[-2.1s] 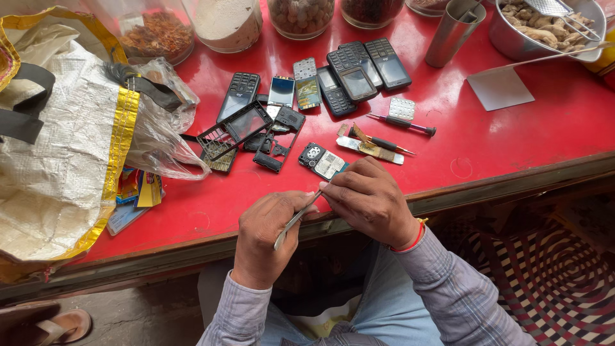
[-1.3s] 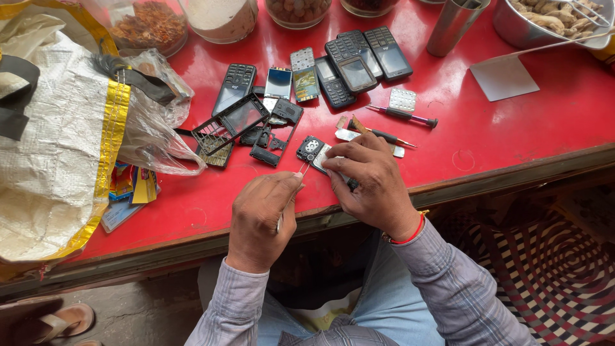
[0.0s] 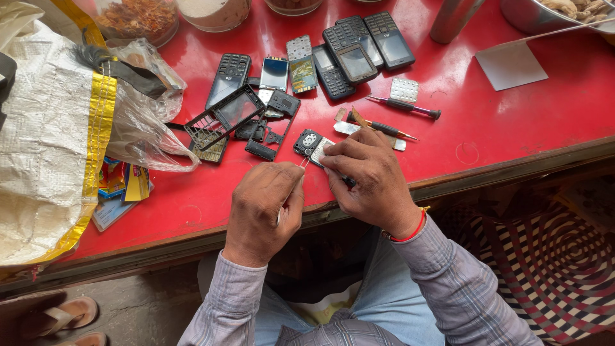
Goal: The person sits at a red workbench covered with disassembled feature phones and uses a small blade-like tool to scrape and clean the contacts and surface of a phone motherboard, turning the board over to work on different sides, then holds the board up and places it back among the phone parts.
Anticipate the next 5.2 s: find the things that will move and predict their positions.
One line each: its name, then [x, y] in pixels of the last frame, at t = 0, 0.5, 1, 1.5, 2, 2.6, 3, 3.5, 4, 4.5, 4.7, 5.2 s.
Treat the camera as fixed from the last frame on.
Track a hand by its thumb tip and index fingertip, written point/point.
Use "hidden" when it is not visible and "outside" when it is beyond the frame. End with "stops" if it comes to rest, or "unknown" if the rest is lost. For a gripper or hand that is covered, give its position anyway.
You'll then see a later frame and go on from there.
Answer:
phone motherboard with screen: [324, 153] [323, 152] [323, 151] [321, 151] [321, 152] [321, 152] [321, 153] [321, 153] [321, 152] [321, 155] [311, 152] [317, 162]
metal tweezers: [291, 188] [289, 184] [290, 187] [290, 189] [288, 190] [293, 192] [305, 209] [293, 191] [308, 196] [267, 201] [259, 202] [257, 200]
left hand: [297, 182]/[300, 170] [299, 175]/[298, 169] [302, 171]/[300, 169] [299, 178]/[298, 171] [300, 177]/[295, 173] [302, 178]/[301, 171] [304, 186]/[302, 178] [304, 179]/[299, 172] [308, 184]/[305, 175] [278, 180]/[272, 174] [270, 182]/[262, 177] [273, 182]/[264, 175]
right hand: [329, 170]/[322, 163] [329, 171]/[322, 163] [328, 171]/[322, 163] [328, 171]/[322, 163] [328, 172]/[322, 163] [328, 172]/[319, 163] [328, 172]/[321, 164] [329, 171]/[322, 163] [327, 173]/[320, 165] [312, 161]/[314, 140] [297, 160]/[301, 132] [302, 179]/[299, 127]

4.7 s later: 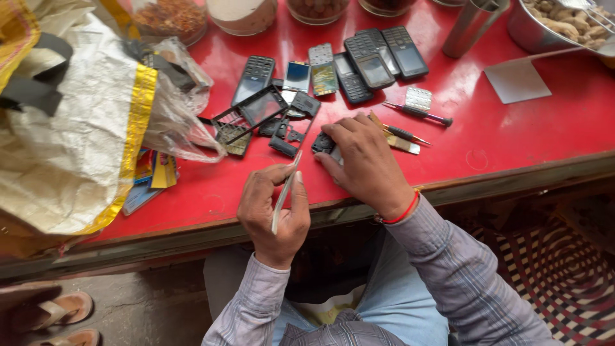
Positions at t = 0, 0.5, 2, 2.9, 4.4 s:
phone motherboard with screen: [332, 150] [342, 157] [338, 173] [342, 163] [344, 158]
metal tweezers: [284, 192] [283, 191] [290, 194] [297, 208] [396, 144]
left hand: [295, 174]/[289, 169] [298, 175]/[290, 168] [313, 182]/[304, 173] [309, 194]/[306, 184] [348, 198]/[345, 177]
right hand: [318, 157]/[325, 130] [325, 173]/[329, 123] [341, 176]/[343, 163] [378, 183]/[372, 159] [370, 153]/[369, 143]

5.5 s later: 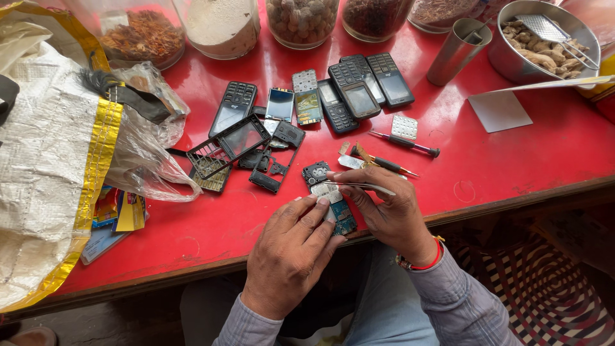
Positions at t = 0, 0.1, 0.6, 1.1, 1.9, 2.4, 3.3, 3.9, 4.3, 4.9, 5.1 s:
metal tweezers: [360, 185] [361, 185] [367, 181] [371, 181] [372, 180] [373, 180] [361, 188] [360, 193] [360, 191] [387, 185] [393, 181]
left hand: [340, 240]/[330, 218] [340, 239]/[331, 217] [340, 240]/[331, 217] [340, 240]/[331, 217] [340, 239]/[330, 217] [339, 238]/[330, 218] [340, 240]/[331, 217] [339, 240]/[331, 217] [341, 239]/[330, 218] [341, 241]/[327, 202] [340, 241]/[326, 203]
right hand: [344, 188]/[338, 176] [344, 187]/[338, 175] [345, 184]/[341, 172] [353, 181]/[351, 173] [353, 180]/[353, 170] [354, 179]/[352, 169] [344, 193]/[341, 181] [342, 197]/[338, 183] [343, 196]/[341, 183] [371, 188]/[372, 178] [380, 182]/[381, 173]

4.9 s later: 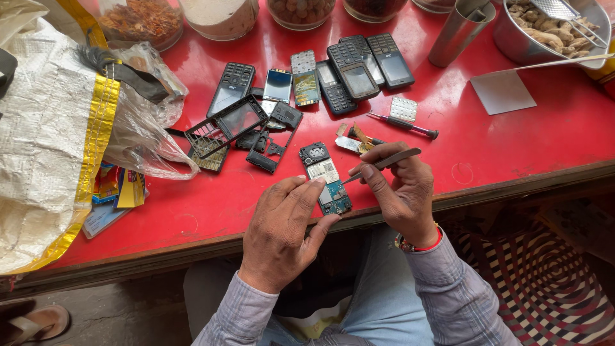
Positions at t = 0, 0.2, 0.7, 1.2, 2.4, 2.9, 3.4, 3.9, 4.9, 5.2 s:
phone motherboard with screen: [325, 179] [326, 179] [326, 179] [325, 179] [325, 179] [325, 179] [330, 198] [329, 188] [320, 189] [319, 189]
metal tweezers: [381, 164] [388, 161] [381, 164] [380, 165] [375, 178] [396, 163] [421, 200] [412, 235] [405, 220] [403, 219]
left hand: [335, 219]/[320, 180] [334, 219]/[320, 181] [333, 218]/[321, 184] [333, 221]/[322, 193] [330, 217]/[322, 190] [334, 221]/[323, 184] [323, 226]/[332, 206] [328, 203]/[331, 188] [326, 200]/[321, 183] [324, 199]/[319, 182]
right hand: [366, 167]/[368, 158] [375, 161]/[376, 152] [365, 164]/[368, 155] [364, 166]/[369, 153] [360, 183]/[361, 168] [384, 161]/[386, 155] [409, 198]/[416, 188] [391, 229]/[415, 218] [379, 215]/[402, 209] [377, 215]/[399, 209]

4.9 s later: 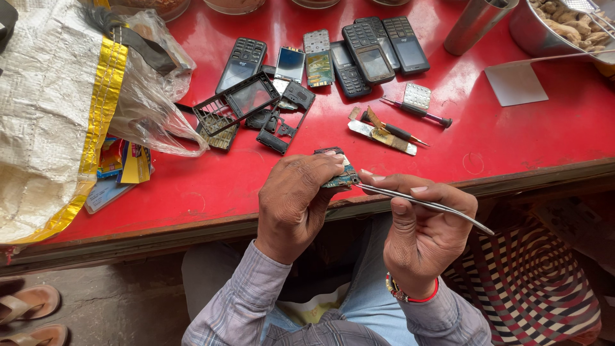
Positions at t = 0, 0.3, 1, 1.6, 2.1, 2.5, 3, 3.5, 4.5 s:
phone motherboard with screen: [338, 170] [338, 170] [317, 162] [313, 179] [316, 184] [316, 188] [316, 190] [313, 183] [322, 174]
metal tweezers: [426, 204] [424, 202] [443, 183] [414, 151] [383, 163] [384, 163] [389, 172] [377, 181] [411, 148]
left hand: [343, 182]/[341, 164] [341, 180]/[339, 162] [311, 164]/[309, 151] [305, 160]/[306, 153] [313, 165]/[311, 154] [315, 166]/[315, 156] [314, 166]/[314, 158] [312, 157]/[314, 142] [344, 190]/[322, 147]
right hand: [399, 198]/[422, 193] [398, 198]/[420, 192] [421, 177]/[442, 174] [398, 148]/[413, 141] [366, 162]/[388, 152] [368, 163]/[389, 155] [375, 169]/[396, 161] [362, 176]/[386, 169] [397, 146]/[406, 139]

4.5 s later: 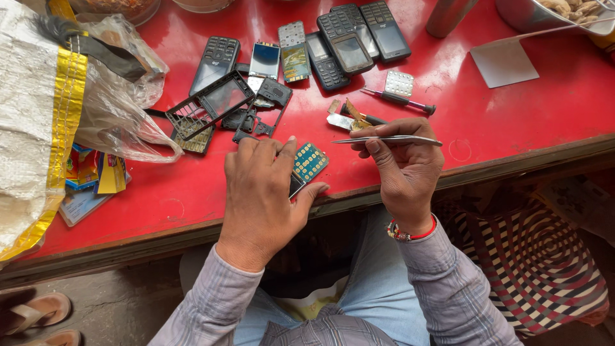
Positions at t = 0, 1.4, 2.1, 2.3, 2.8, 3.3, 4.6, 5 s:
metal tweezers: [388, 139] [371, 157] [372, 158] [371, 161] [370, 161] [368, 165] stops
left hand: [322, 187]/[297, 144] [311, 177]/[293, 144] stops
right hand: [374, 139]/[383, 131] [355, 156]/[367, 149] [354, 157]/[367, 151] [353, 160]/[364, 153] [353, 160]/[364, 154] [350, 160]/[364, 157] stops

